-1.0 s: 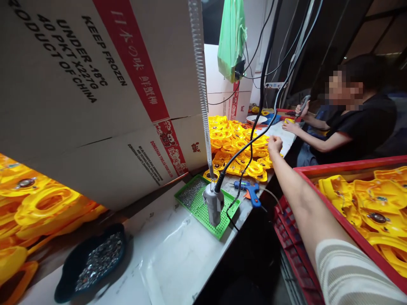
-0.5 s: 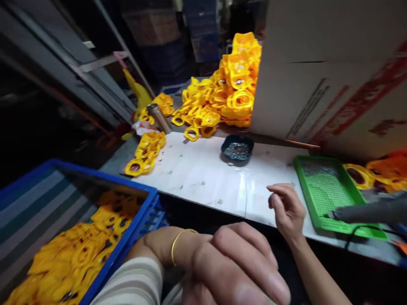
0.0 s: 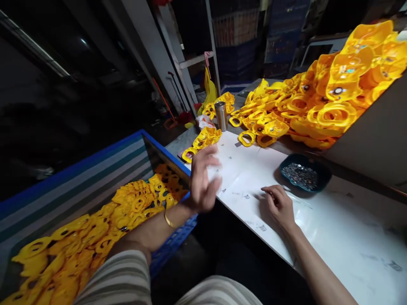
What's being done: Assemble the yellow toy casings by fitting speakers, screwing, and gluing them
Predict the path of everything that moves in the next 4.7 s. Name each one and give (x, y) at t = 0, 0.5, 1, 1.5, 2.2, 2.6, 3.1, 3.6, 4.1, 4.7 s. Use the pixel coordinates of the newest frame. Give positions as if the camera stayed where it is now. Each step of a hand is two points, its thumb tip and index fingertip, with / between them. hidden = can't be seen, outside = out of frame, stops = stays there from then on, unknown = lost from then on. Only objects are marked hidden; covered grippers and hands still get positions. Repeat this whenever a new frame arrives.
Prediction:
yellow toy casing with loop handle: (203, 141) (204, 144) (215, 150) (302, 223) (318, 227) (353, 232) (354, 235) stops
yellow toy casing with loop handle: hidden hidden hidden (314, 217) (387, 295) (383, 291) (401, 297) (401, 297) (385, 291) (380, 288)
small round speaker: hidden hidden hidden hidden (380, 289) (382, 287) outside outside (385, 291) (378, 285)
left hand: (215, 160)/(212, 147) (207, 152)/(202, 146) (220, 157)/(218, 154) (304, 243)/(297, 227) (311, 237)/(300, 212) (351, 272)/(355, 262) (389, 295)/(387, 292) outside/(395, 288) (371, 291)/(368, 261) (366, 281)/(376, 264)
right hand: (268, 193)/(262, 191) (266, 195)/(261, 193) (265, 195)/(259, 193) (302, 250)/(295, 235) outside (390, 300)/(390, 299) outside/(406, 301) outside/(406, 296) (382, 297)/(380, 287) (375, 291)/(368, 281)

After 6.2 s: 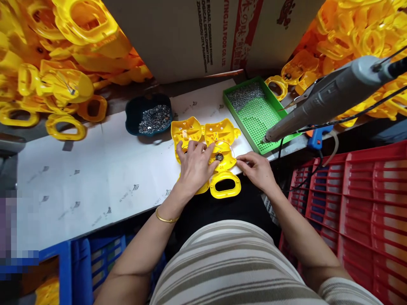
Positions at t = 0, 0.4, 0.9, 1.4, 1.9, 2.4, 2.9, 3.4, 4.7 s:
yellow toy casing with loop handle: (188, 144) (188, 144) (188, 144) (188, 144) (188, 144) (188, 144) (188, 144) (189, 157) (181, 156)
left hand: (217, 159)/(217, 144) (218, 160)/(217, 144) (221, 159)/(219, 144) (229, 192)/(221, 172) (228, 199)/(226, 177) (230, 197)/(226, 177) (237, 193)/(229, 174) (188, 171)/(179, 163) (179, 156)/(183, 160)
right hand: (237, 161)/(236, 161) (237, 167)/(231, 156) (242, 166)/(239, 164) (233, 164)/(236, 162) (228, 167)/(226, 166) (227, 169)/(224, 167) (239, 179)/(226, 169) (226, 164)/(219, 159) (191, 167)/(188, 160)

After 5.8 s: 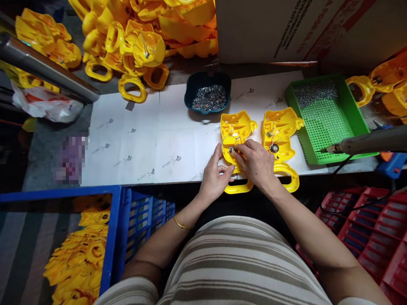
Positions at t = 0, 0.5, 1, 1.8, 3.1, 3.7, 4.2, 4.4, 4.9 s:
yellow toy casing with loop handle: (236, 147) (233, 149) (229, 148) hidden (230, 148) (230, 149) (233, 154) stops
left hand: (234, 166)/(221, 142) (231, 152)/(225, 129) (228, 153)/(221, 127) unknown
right hand: (234, 151)/(235, 150) (235, 154)/(233, 149) (237, 149)/(233, 145) (249, 165)/(249, 166) (235, 159)/(236, 160) (239, 176)/(230, 164) (243, 152)/(239, 146) (240, 149)/(235, 144) (233, 139)/(230, 141)

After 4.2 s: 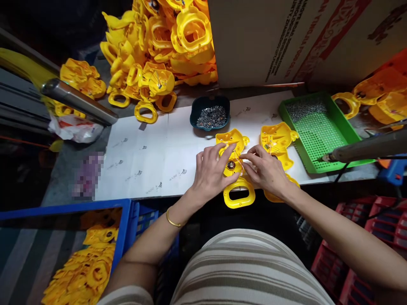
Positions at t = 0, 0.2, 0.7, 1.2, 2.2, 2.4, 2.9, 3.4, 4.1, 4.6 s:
grey electric screwdriver: (370, 148) (370, 148) (370, 148) (370, 148) (370, 148) (370, 148) (370, 148) (370, 148) (370, 148) outside
left hand: (236, 171)/(233, 148) (235, 162)/(237, 144) (229, 153)/(230, 144) (234, 158)/(232, 144) (238, 153)/(241, 148) (235, 152)/(238, 148) (234, 153)/(235, 150) (236, 153)/(236, 149) (235, 152)/(235, 150) (234, 149)/(233, 148)
right hand: (244, 164)/(241, 158) (241, 161)/(236, 157) (234, 153)/(232, 154) (243, 145)/(244, 150) (242, 147)/(242, 154) (242, 148)/(240, 150) (242, 153)/(239, 151) (241, 151)/(238, 151) (353, 177)/(346, 165) (359, 147)/(385, 135)

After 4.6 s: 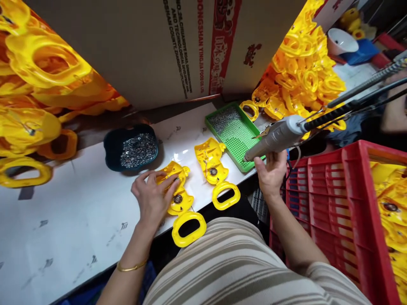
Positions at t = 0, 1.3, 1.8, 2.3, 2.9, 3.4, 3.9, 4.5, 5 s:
yellow toy casing with loop handle: (179, 200) (180, 199) (181, 199) (188, 200) (191, 199) (190, 200) (185, 203) (180, 203) (180, 203)
grey electric screwdriver: (277, 138) (294, 117) (292, 117) (309, 129) (222, 153) hidden hidden (274, 146) (282, 151)
left hand: (175, 180)/(175, 176) (176, 179)/(175, 178) (176, 179)/(175, 177) (186, 179)/(186, 177) (192, 180)/(191, 178) (192, 180)/(192, 179) (186, 181)/(187, 180) (192, 169)/(199, 161) (208, 165)/(210, 165)
right hand: (255, 158)/(266, 144) (268, 120)/(267, 116) (267, 121)/(266, 118) (270, 131)/(265, 133) (187, 175)/(186, 161) unknown

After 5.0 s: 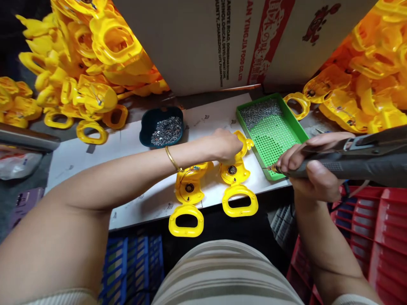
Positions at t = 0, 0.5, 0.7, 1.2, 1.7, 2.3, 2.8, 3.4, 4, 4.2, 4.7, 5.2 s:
yellow toy casing with loop handle: (236, 171) (238, 173) (238, 171) (234, 174) (237, 176) (238, 178) (237, 179) (233, 179) stops
grey electric screwdriver: (347, 160) (352, 164) (353, 163) (370, 160) (359, 162) (350, 173) (350, 173) (350, 173) (350, 173) (350, 173) (345, 163) (350, 158)
left hand: (228, 159)/(230, 160) (225, 157)/(237, 157) (228, 155)/(236, 155) (238, 158)/(244, 157) (236, 161)/(242, 154) (241, 163)/(247, 148) (232, 163)/(241, 153) (239, 158)/(246, 138) (242, 159)/(242, 155) (240, 159)/(238, 158) (235, 157)/(234, 155) (235, 157)/(233, 154)
right hand: (310, 164)/(314, 145) (307, 168)/(310, 149) (309, 168)/(312, 149) (312, 169)/(316, 148) (306, 186)/(288, 147) (240, 160)/(241, 157) (239, 156)/(240, 152) (241, 153)/(238, 145) (244, 150)/(240, 138) (276, 126)/(265, 132) (302, 183)/(281, 149) (310, 166)/(302, 142)

